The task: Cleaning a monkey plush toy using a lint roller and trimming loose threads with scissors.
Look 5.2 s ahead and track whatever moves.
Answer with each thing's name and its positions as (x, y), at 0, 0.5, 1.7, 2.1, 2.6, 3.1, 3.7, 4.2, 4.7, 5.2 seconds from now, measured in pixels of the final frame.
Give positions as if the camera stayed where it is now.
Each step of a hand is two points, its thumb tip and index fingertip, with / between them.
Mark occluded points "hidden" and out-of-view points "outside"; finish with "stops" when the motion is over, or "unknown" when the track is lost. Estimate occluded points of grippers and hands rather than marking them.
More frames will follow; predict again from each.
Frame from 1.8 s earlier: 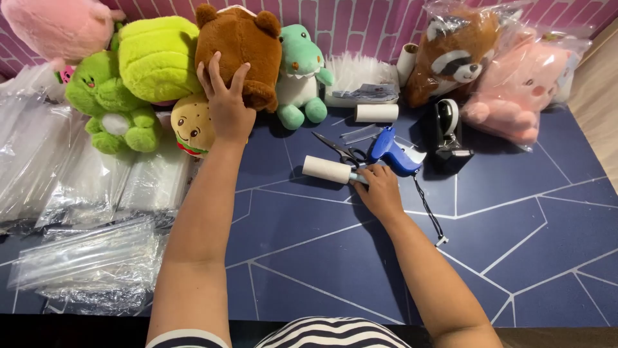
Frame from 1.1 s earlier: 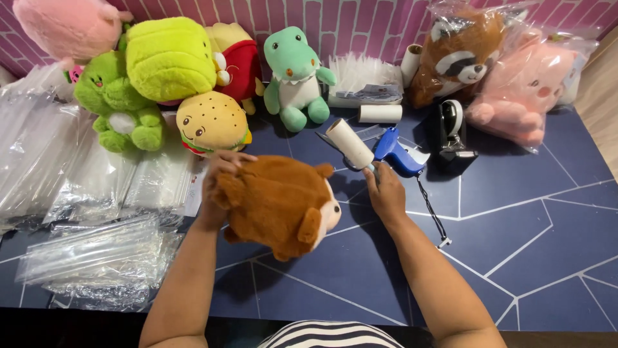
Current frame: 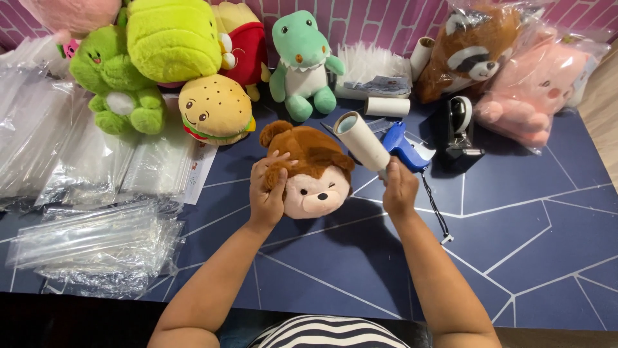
brown monkey plush toy: (309, 172) (288, 181) (303, 198) (313, 201) (313, 203) (303, 191) (290, 176) (289, 172) (283, 168) (287, 165)
lint roller with light blue handle: (364, 144) (324, 205) (344, 167) (329, 157) (330, 161) (328, 160) (323, 209) (328, 190) (329, 177) (316, 199)
left hand: (283, 168)/(293, 167) (254, 160)/(259, 180) (272, 182)/(283, 184) (288, 207)/(291, 198) (291, 207)/(290, 201) (264, 170)/(269, 174) (239, 150)/(252, 156) (232, 160)/(249, 164) (238, 162)/(248, 160) (229, 155)/(244, 163)
right hand: (394, 164)/(378, 173) (355, 158)/(371, 185) (383, 142)/(390, 175) (365, 147)/(375, 173) (365, 148)/(378, 175) (361, 149)/(371, 174) (356, 175)/(358, 197) (358, 170)/(352, 193) (360, 171)/(354, 193) (347, 176)/(343, 198)

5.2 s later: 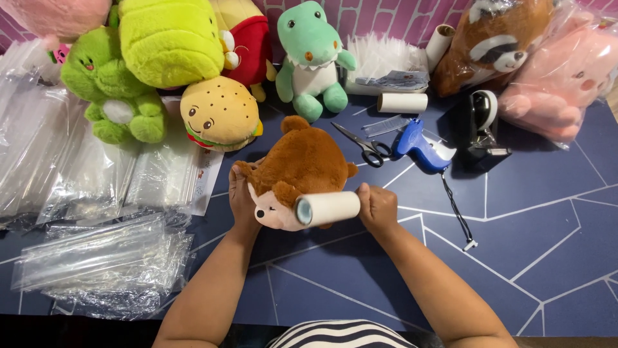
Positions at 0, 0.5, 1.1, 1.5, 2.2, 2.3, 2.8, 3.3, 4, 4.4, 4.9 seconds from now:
brown monkey plush toy: (299, 174) (304, 183) (311, 191) (310, 190) (309, 184) (309, 184) (300, 156) (307, 160) (315, 163) (311, 165) (310, 166)
lint roller with light blue handle: (331, 208) (343, 196) (346, 197) (339, 208) (346, 164) (343, 163) (323, 178) (327, 174) (311, 206) (341, 166) (354, 151)
left hand: (237, 166)/(253, 173) (244, 178)/(261, 190) (269, 205)/(284, 209) (274, 209)/(285, 206) (302, 209)/(261, 155) (304, 218)/(267, 158) (311, 208)/(244, 153) (316, 209)/(262, 155) (318, 212)/(273, 160) stops
right hand: (364, 183)/(359, 205) (373, 177)/(368, 200) (387, 179)/(381, 194) (378, 184)/(374, 197) (373, 177)/(371, 182) (369, 179)/(366, 176) (348, 194)/(349, 182) (353, 192)/(354, 181) (344, 209)/(343, 198) (369, 182)/(367, 185) (381, 174)/(376, 182)

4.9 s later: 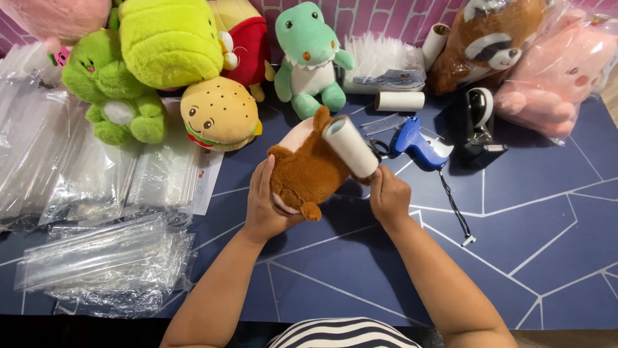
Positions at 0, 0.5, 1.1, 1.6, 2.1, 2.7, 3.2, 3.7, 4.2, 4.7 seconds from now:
brown monkey plush toy: (309, 164) (313, 166) (311, 169) (314, 167) (318, 168) (323, 172) (320, 169) (314, 167) (305, 165) (305, 164)
lint roller with light blue handle: (352, 149) (358, 141) (356, 152) (355, 169) (344, 184) (342, 178) (341, 179) (347, 167) (349, 157) (349, 160)
left hand: (315, 208)/(271, 157) (315, 211)/(273, 158) (314, 209)/(326, 192) (316, 203)/(266, 160) (310, 212)/(277, 149) (311, 223)/(292, 161) (308, 216)/(287, 156) (301, 207)/(276, 149) (298, 198)/(266, 151) (294, 201)/(267, 147)
right hand: (379, 171)/(374, 180) (380, 165)/(375, 176) (381, 171)/(378, 179) (389, 167)/(394, 186) (379, 175)/(384, 192) (378, 175)/(380, 192) (378, 175)/(381, 194) (381, 169)/(380, 188) stops

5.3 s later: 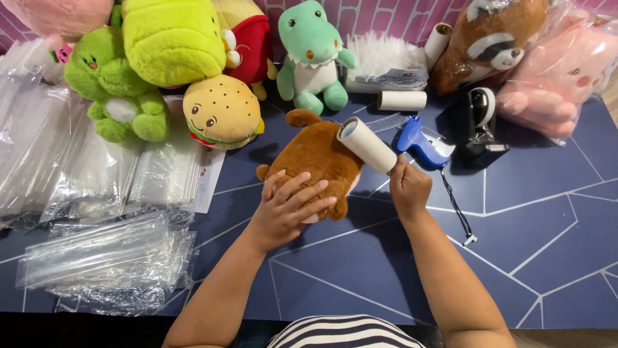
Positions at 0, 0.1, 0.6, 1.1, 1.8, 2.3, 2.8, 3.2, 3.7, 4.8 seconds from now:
brown monkey plush toy: (314, 166) (310, 169) (314, 162) (315, 165) (318, 164) (311, 165) (300, 165) (309, 172) (308, 170) (294, 163)
lint roller with light blue handle: (369, 147) (361, 162) (367, 146) (364, 147) (370, 140) (365, 147) (349, 156) (335, 201) (334, 204) (335, 160)
left hand: (314, 200)/(331, 184) (324, 225)/(339, 208) (314, 207)/(283, 155) (311, 211)/(315, 174) (310, 207)/(303, 176) (286, 190)/(264, 145) (299, 206)/(272, 153) (302, 212)/(280, 164) (299, 208)/(276, 164) (288, 179)/(255, 151)
right hand: (401, 160)/(393, 177) (396, 169)/(392, 186) (398, 159)/(393, 179) (395, 160)/(392, 180) (389, 155)/(381, 183) (394, 160)/(381, 182) (380, 167)/(373, 185) (370, 193)/(369, 199) (367, 190)/(365, 201) (352, 182)/(355, 170)

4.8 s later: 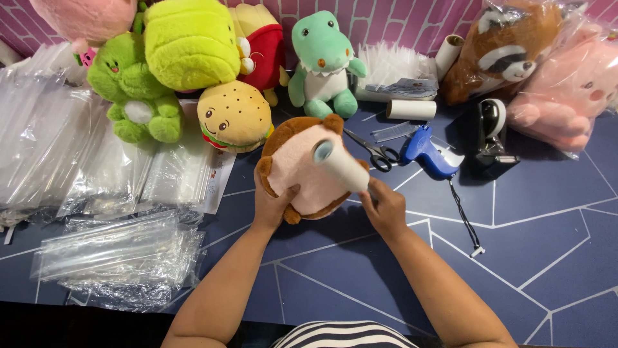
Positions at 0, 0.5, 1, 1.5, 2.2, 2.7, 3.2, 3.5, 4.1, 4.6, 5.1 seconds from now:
brown monkey plush toy: (303, 168) (295, 161) (290, 159) (285, 156) (292, 171) (307, 192) (307, 165) (306, 167) (306, 168) (317, 182) (328, 161)
lint roller with light blue handle: (344, 167) (343, 164) (345, 164) (357, 159) (379, 148) (364, 162) (385, 149) (346, 179) (357, 157) (375, 142) (422, 129)
left hand: (296, 184)/(265, 156) (286, 173)/(260, 153) (271, 161)/(262, 152) (241, 162)/(269, 152) (251, 164)/(280, 160) (262, 166)/(291, 166) (312, 206)/(265, 157) (317, 205)/(289, 165) (317, 202)/(298, 170) (277, 177)/(281, 149) (258, 164)/(259, 149)
right hand: (360, 189)/(363, 178) (358, 189)/(363, 183) (364, 187)/(368, 186) (372, 183)/(373, 187) (387, 173)/(372, 188) (379, 182)/(375, 189) (392, 173)/(380, 191) (365, 191)/(371, 197) (371, 178)/(370, 184) (364, 197)/(368, 169) (382, 167)/(396, 165)

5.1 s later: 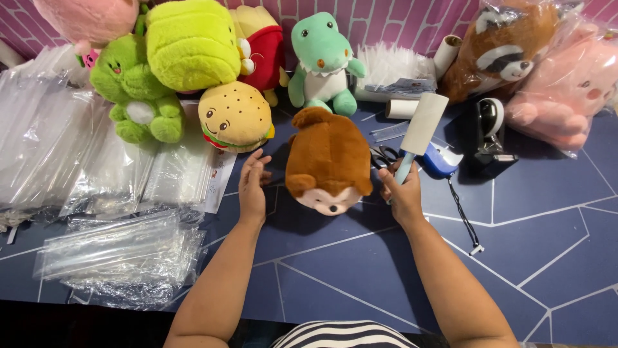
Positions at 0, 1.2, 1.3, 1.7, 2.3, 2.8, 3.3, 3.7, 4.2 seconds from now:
brown monkey plush toy: (328, 161) (328, 174) (323, 170) (311, 164) (306, 158) (310, 159) stops
lint roller with light blue handle: (421, 130) (388, 148) (390, 149) (339, 186) (356, 156) (370, 143) (378, 137) (352, 171) (353, 166)
left hand: (259, 164)/(260, 150) (325, 210)/(288, 159) (318, 207)/(280, 161) (313, 199)/(273, 164) (311, 190)/(266, 151) (308, 192)/(263, 152) stops
right hand: (382, 168)/(395, 166) (375, 189)/(367, 181) (382, 185)/(368, 171) (358, 200)/(360, 184) (369, 185)/(370, 170) (385, 177)/(375, 175) (387, 171)/(375, 173) (371, 190)/(368, 182) (371, 187)/(366, 181)

